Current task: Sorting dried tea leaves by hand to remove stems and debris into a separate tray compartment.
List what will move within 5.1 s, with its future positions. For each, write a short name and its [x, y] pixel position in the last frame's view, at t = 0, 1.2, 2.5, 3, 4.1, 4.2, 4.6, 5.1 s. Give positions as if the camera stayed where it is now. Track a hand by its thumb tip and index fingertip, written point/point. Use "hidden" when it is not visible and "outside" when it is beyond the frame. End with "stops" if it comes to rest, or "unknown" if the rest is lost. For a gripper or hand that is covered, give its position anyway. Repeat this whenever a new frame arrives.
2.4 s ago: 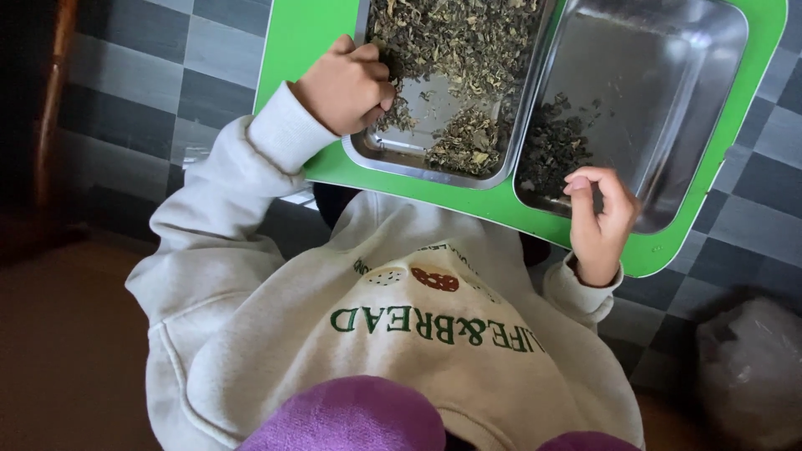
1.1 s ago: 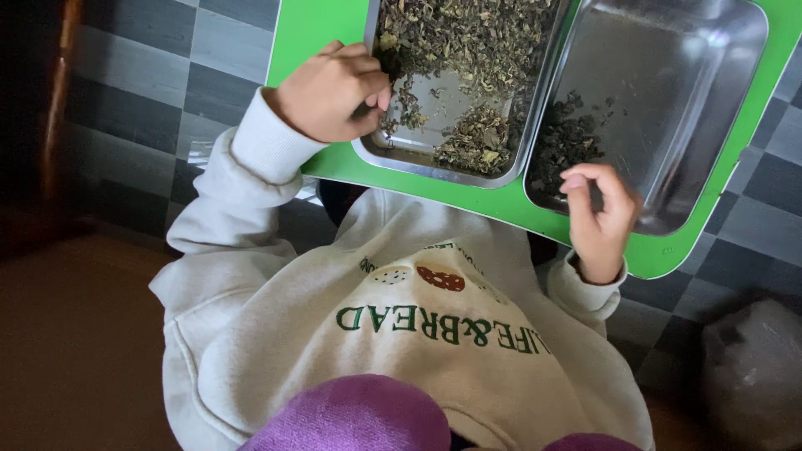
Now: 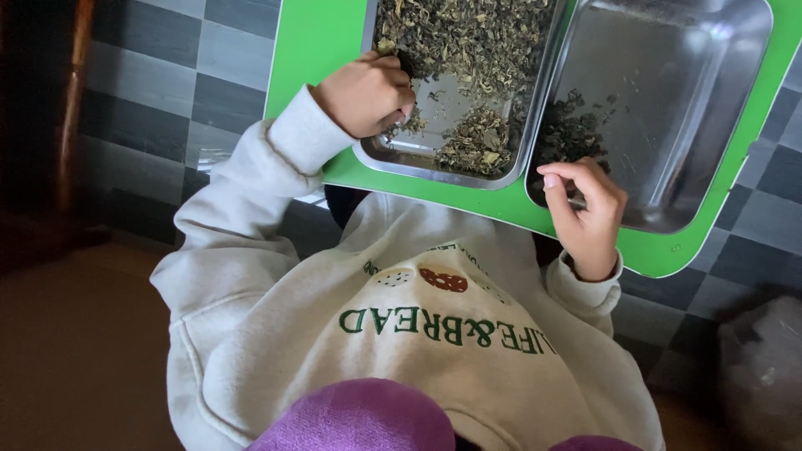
left hand: [401, 111]/[400, 110] [407, 122]/[406, 124] [556, 160]/[552, 157] [544, 137]/[562, 123] [394, 105]/[402, 103] [397, 114]/[407, 113] [400, 112]/[398, 107] [374, 122]/[401, 117]
right hand: [551, 171]/[542, 172] [550, 174]/[541, 174] [617, 196]/[605, 195] [612, 198]/[601, 195] [598, 194]/[587, 190] stops

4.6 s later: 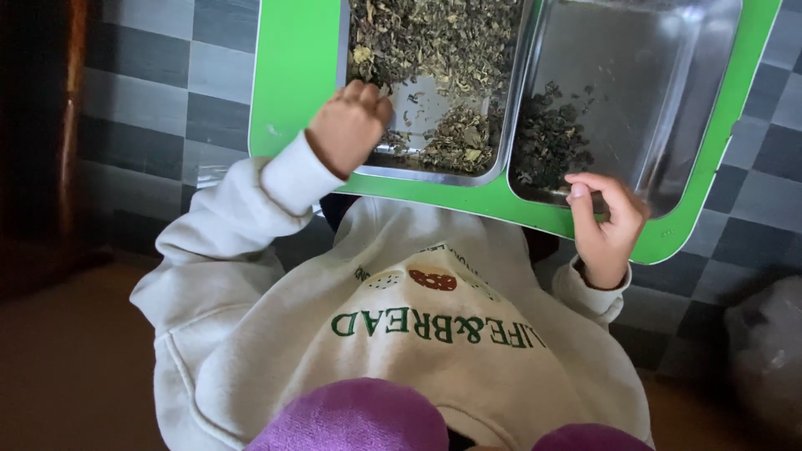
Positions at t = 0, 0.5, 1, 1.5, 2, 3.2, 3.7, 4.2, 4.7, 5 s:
left hand: [383, 114]/[381, 110] [358, 126]/[383, 119] [375, 127]/[390, 123] [393, 117]/[401, 118] [553, 126]/[570, 125] [398, 110]/[386, 105] [539, 121]/[560, 122] [356, 108]/[360, 83] [350, 114]/[364, 94] [349, 113]/[364, 96]
right hand: [580, 181]/[571, 179] [578, 180]/[569, 178] [579, 178]/[569, 175] [581, 177]/[572, 176] [603, 184]/[596, 183] [583, 180]/[576, 178] [588, 183]/[580, 182] [377, 216]/[374, 153] [385, 199]/[387, 161] [378, 201]/[380, 150]

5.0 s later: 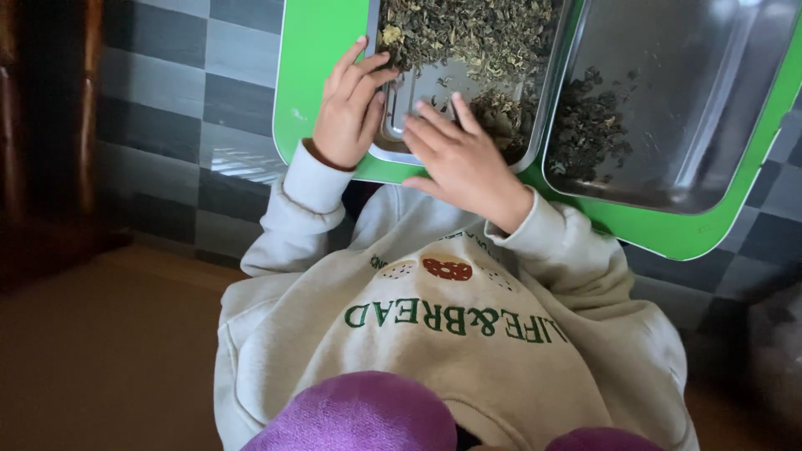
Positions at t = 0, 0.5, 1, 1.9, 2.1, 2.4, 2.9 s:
small pile of pale tea leaves and stems: [499, 119] [496, 109] [509, 114] [505, 110] [502, 104] [512, 107] [509, 122]
right hand: [405, 185]/[408, 131] [407, 186]/[426, 105] [408, 181]/[429, 111] [408, 178]/[459, 103] [406, 172]/[455, 96] [414, 163]/[467, 98] [404, 197]/[422, 151]

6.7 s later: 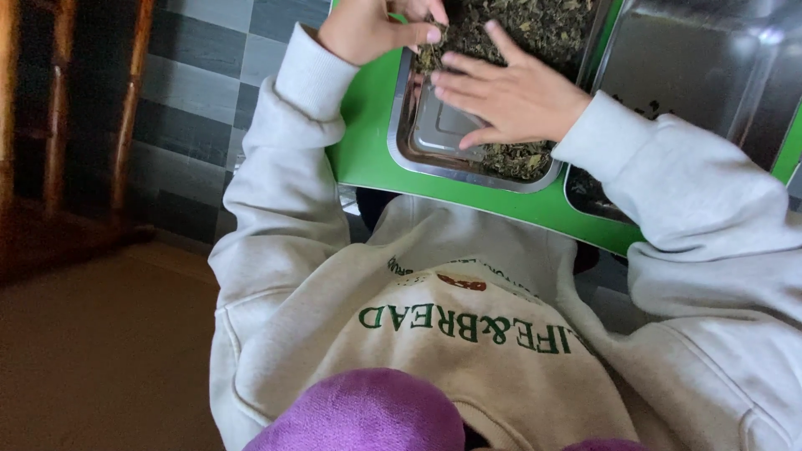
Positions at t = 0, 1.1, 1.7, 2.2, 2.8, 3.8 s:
left hand: [441, 40]/[442, 29] [423, 96]/[417, 67] [421, 122]/[422, 100] [431, 117]/[429, 106] [423, 130]/[418, 108] [424, 120]/[423, 113]
right hand: [460, 149]/[432, 83] [466, 98]/[472, 86] [458, 91]/[469, 92] [537, 101]/[542, 96] [502, 106]/[503, 99] [473, 121]/[483, 114]

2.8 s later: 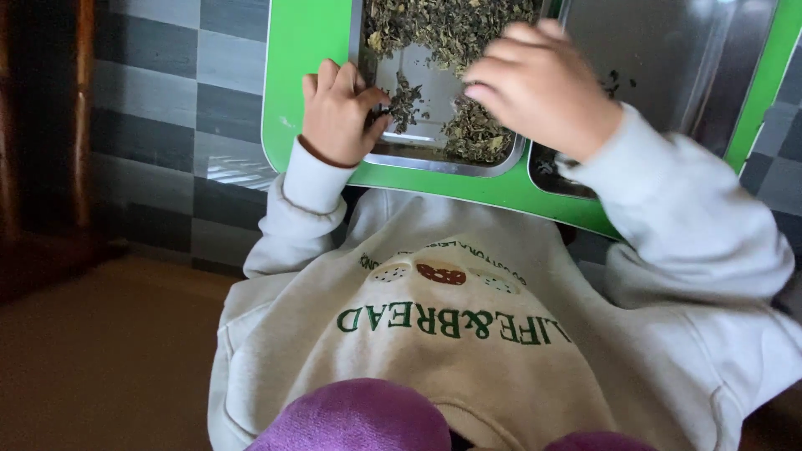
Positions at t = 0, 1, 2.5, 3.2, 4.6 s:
left hand: [392, 119]/[383, 97] [391, 108]/[389, 101] [415, 134]/[402, 99] [426, 175]/[416, 181] [425, 206]/[422, 207]
right hand: [468, 89]/[469, 81] [440, 106]/[450, 98] [609, 129]/[596, 147] [475, 184]/[473, 179] [454, 214]/[454, 205]

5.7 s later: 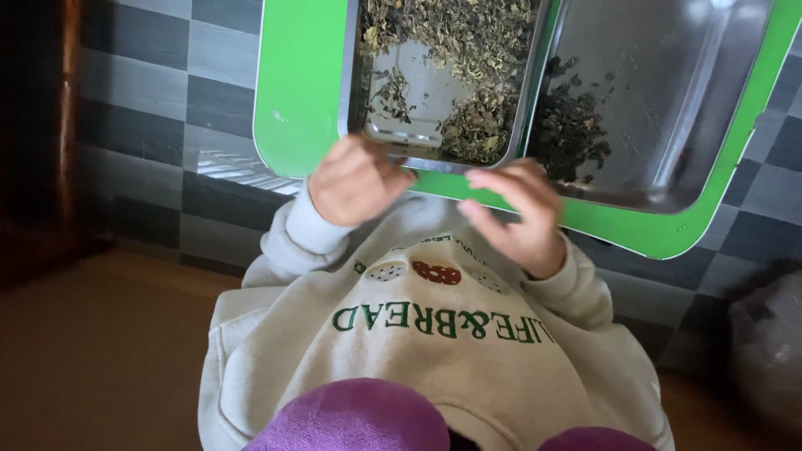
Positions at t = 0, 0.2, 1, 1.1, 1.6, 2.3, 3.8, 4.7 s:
left hand: [410, 174]/[400, 183] [433, 218]/[437, 221] [398, 114]/[391, 108] [398, 115]/[389, 107] [399, 108]/[385, 111] [449, 218]/[447, 213] [383, 101]/[384, 102] [487, 151]/[489, 138]
right hand: [467, 199]/[470, 180] [433, 227]/[432, 203] [582, 165]/[608, 139] [583, 169]/[612, 142] [563, 180]/[573, 161] [441, 220]/[444, 203] [483, 209]/[479, 201] [603, 171]/[589, 160]

